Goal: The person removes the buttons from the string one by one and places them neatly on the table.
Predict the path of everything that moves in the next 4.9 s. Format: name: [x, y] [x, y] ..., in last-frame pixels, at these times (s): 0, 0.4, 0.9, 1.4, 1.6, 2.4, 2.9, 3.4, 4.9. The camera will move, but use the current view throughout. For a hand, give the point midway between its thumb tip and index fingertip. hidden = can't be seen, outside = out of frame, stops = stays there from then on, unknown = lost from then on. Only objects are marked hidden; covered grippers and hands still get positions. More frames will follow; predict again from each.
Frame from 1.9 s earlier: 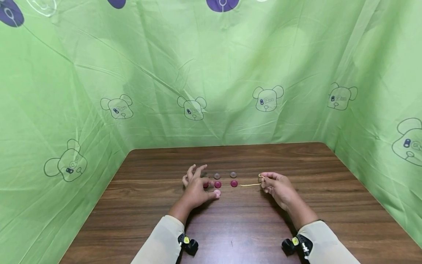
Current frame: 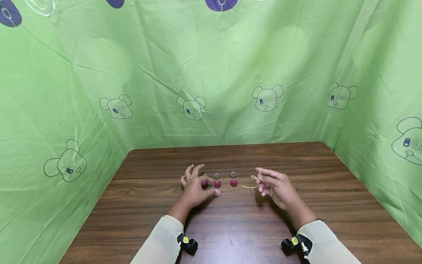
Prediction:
yellow string: [254, 180] [253, 180] [249, 182] [246, 182] [245, 182] [246, 184] [246, 184] [245, 185] [249, 183]
light pink button: [259, 178] [259, 178] [257, 179] [256, 179] [256, 179] [254, 181] [251, 182] [249, 183] [244, 184]
left hand: [215, 190] [215, 190] [215, 186] [216, 185] [217, 185] [216, 184] [227, 184] [238, 184] [245, 186]
right hand: [257, 175] [257, 178] [259, 179] [256, 179] [255, 180] [253, 181] [249, 184] [246, 186] [245, 187]

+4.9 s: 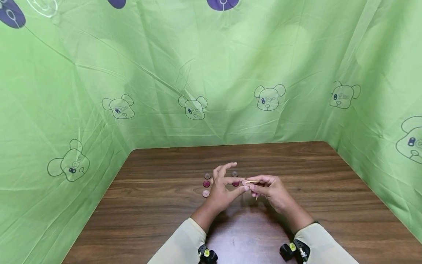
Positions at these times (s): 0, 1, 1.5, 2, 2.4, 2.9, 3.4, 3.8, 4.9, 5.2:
yellow string: [251, 183] [249, 184] [249, 179] [253, 176] [260, 174] [273, 171] [305, 185] [308, 184] [294, 187] [292, 186]
light pink button: [246, 184] [245, 184] [243, 182] [240, 182] [238, 182] [236, 181] [236, 182] [237, 183] [238, 190] [237, 192]
left hand: [247, 186] [245, 186] [245, 184] [241, 184] [239, 184] [236, 184] [234, 184] [237, 187] [238, 193] [237, 194]
right hand: [247, 186] [258, 176] [267, 171] [280, 167] [293, 165] [309, 161] [321, 158] [317, 161] [296, 175] [292, 174]

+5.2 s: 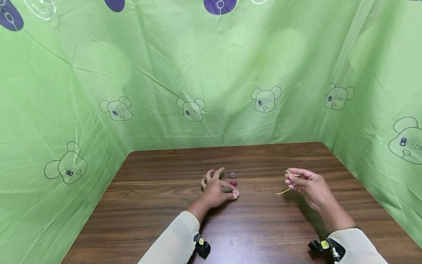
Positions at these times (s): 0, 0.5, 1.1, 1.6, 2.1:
yellow string: [289, 186] [285, 181] stops
left hand: [235, 194] [235, 196] [234, 196] [235, 196] [226, 191]

